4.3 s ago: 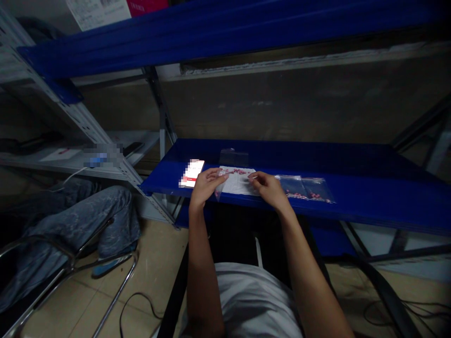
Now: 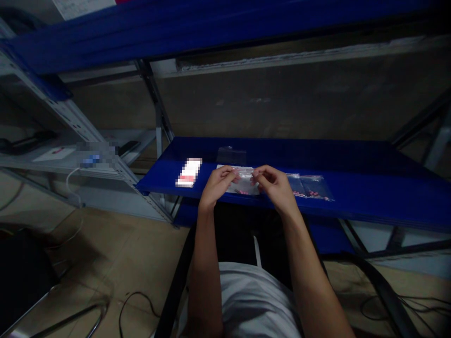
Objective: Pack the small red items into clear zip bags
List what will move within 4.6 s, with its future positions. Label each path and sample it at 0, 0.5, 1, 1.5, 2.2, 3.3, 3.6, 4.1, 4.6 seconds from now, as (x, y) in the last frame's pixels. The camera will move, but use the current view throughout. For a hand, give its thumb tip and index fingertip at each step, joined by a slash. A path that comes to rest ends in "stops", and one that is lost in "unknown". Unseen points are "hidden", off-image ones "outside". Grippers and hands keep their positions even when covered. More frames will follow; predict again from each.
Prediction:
clear zip bag: (244, 182) (247, 184) (245, 185) (240, 187) (249, 180) (269, 185) stops
clear zip bag: (233, 156) (233, 156) (233, 156) (233, 156) (233, 156) (233, 156) (233, 156) (226, 154) (225, 150)
left hand: (240, 171)/(238, 175) (247, 173)/(245, 176) (250, 174)/(248, 177) (250, 172)/(251, 174) (256, 168)/(252, 165) (260, 181)/(263, 178) (226, 163)/(225, 161) (221, 158)/(218, 155) (217, 153)/(219, 149)
right hand: (252, 173)/(253, 177) (250, 175)/(253, 179) (248, 176)/(250, 180) (252, 175)/(253, 178) (262, 180)/(263, 177) (275, 180)/(276, 175) (239, 160)/(238, 154) (231, 157)/(231, 150) (230, 153)/(232, 144)

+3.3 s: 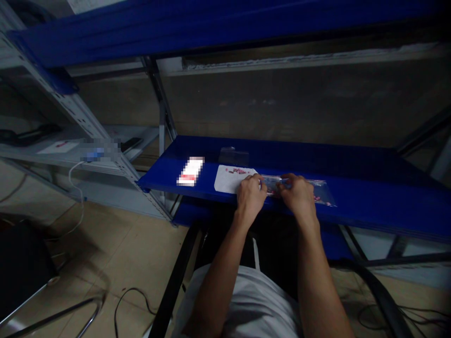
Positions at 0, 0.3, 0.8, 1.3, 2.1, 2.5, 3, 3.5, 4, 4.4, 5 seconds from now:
clear zip bag: (235, 157) (235, 157) (228, 154) (229, 149) (240, 178) (238, 182) (242, 180) (239, 179) (223, 178) stops
left hand: (262, 183)/(266, 179) (229, 162)/(228, 160) (224, 158)/(221, 154) (220, 152)/(222, 148) (241, 185)/(237, 166) (237, 184)/(232, 170) (249, 182)/(243, 171) (246, 182)/(242, 175) (232, 181)/(224, 171) (234, 180)/(227, 171) (236, 179)/(230, 170)
right hand: (278, 182)/(279, 176) (242, 160)/(241, 154) (234, 156)/(234, 150) (233, 153)/(235, 144) (244, 178)/(249, 173) (249, 174)/(252, 179) (244, 174)/(244, 182) (243, 176)/(241, 180) (245, 169)/(240, 170) stops

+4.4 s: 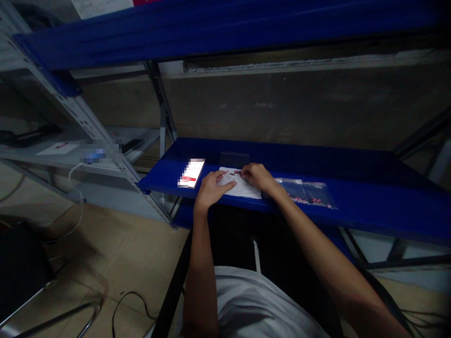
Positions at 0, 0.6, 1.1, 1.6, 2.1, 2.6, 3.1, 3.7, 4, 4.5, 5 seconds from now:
clear zip bag: (225, 181) (227, 181) (232, 182) stops
left hand: (235, 183)/(228, 174) (237, 182)/(231, 173) (240, 183)/(237, 171) stops
right hand: (244, 175)/(241, 175) (245, 175)/(242, 176) (242, 170)/(242, 171) (240, 176)/(234, 176) (254, 168)/(248, 168) (253, 171)/(248, 173) (238, 169)/(235, 172) (247, 174)/(245, 174) (250, 171)/(246, 173) (240, 171)/(236, 173) (249, 172)/(245, 172)

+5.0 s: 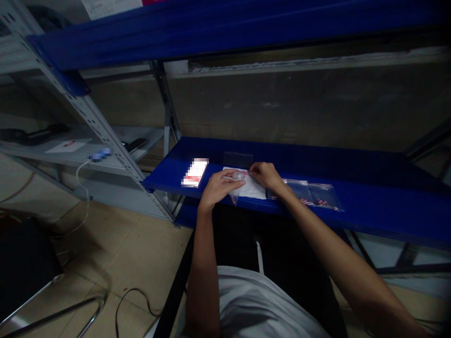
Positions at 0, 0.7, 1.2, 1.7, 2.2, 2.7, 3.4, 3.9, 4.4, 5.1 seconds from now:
clear zip bag: (237, 184) (235, 184) (238, 185) (236, 185) (235, 184) (235, 185) (239, 187) (245, 186) (252, 186) (257, 191)
left hand: (246, 183)/(242, 173) (244, 183)/(240, 173) (248, 186)/(244, 174) (245, 184)/(240, 173) (243, 183)/(239, 173) (244, 184)/(240, 173) (249, 191)/(246, 173) (243, 172)/(240, 171) (252, 176)/(249, 176) (262, 181)/(259, 182)
right hand: (253, 172)/(249, 172) (252, 171)/(248, 172) (242, 174)/(240, 177) (253, 169)/(246, 169) (247, 174)/(243, 174) (246, 170)/(245, 171) (245, 182)/(242, 186) (253, 177)/(253, 174) (264, 176)/(263, 180) (261, 179)/(260, 183)

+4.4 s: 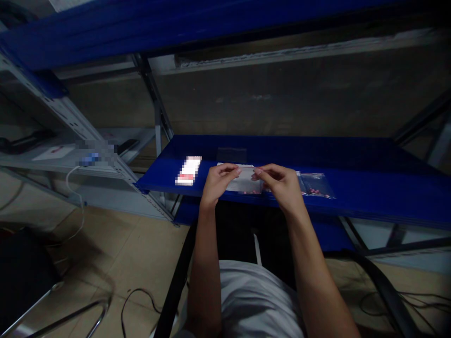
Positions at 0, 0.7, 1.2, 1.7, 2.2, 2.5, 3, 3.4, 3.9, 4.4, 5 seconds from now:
clear zip bag: (245, 180) (250, 184) (252, 180) (258, 180) (260, 179) (278, 174) (297, 174) (300, 180) stops
clear zip bag: (232, 154) (232, 154) (232, 154) (232, 154) (232, 154) (232, 154) (232, 154) (232, 154) (232, 154) (238, 154) (249, 144)
left hand: (243, 170)/(241, 171) (254, 174)/(251, 175) (252, 170)/(251, 171) (256, 166)/(255, 168) (258, 166)/(257, 168) (274, 183)/(271, 169) (292, 181)/(288, 168) (291, 181)/(291, 174) (257, 172)/(259, 168) (238, 154)/(235, 152) (248, 145)/(243, 133)
right hand: (255, 169)/(255, 174) (252, 172)/(252, 176) (255, 170)/(257, 175) (262, 168)/(260, 175) (263, 170)/(260, 171) (283, 163)/(281, 167) (299, 181)/(308, 171) (303, 183)/(300, 178) (286, 170)/(282, 169) (243, 152)/(243, 150) (262, 141)/(260, 141)

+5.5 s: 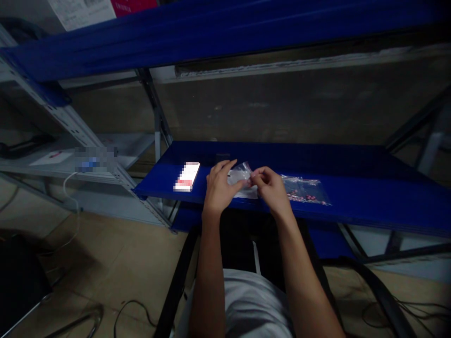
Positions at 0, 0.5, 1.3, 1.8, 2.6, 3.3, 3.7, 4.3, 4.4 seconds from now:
clear zip bag: (241, 177) (239, 182) (239, 185) (237, 184) (231, 185) (219, 182) (217, 181) (222, 188) (222, 188)
left hand: (243, 180)/(238, 161) (247, 186)/(239, 166) (247, 190)/(243, 176) (245, 189)/(242, 178) (242, 189)/(239, 177) (226, 181)/(223, 173) (224, 180)/(222, 172) (230, 185)/(228, 176) (230, 184)/(228, 176)
right hand: (250, 173)/(253, 176) (244, 174)/(246, 182) (243, 179)/(243, 189) (243, 180)/(246, 192) (239, 187)/(233, 186) (236, 173)/(232, 173) (237, 174)/(233, 175) (228, 175)/(227, 178) (228, 174)/(226, 178)

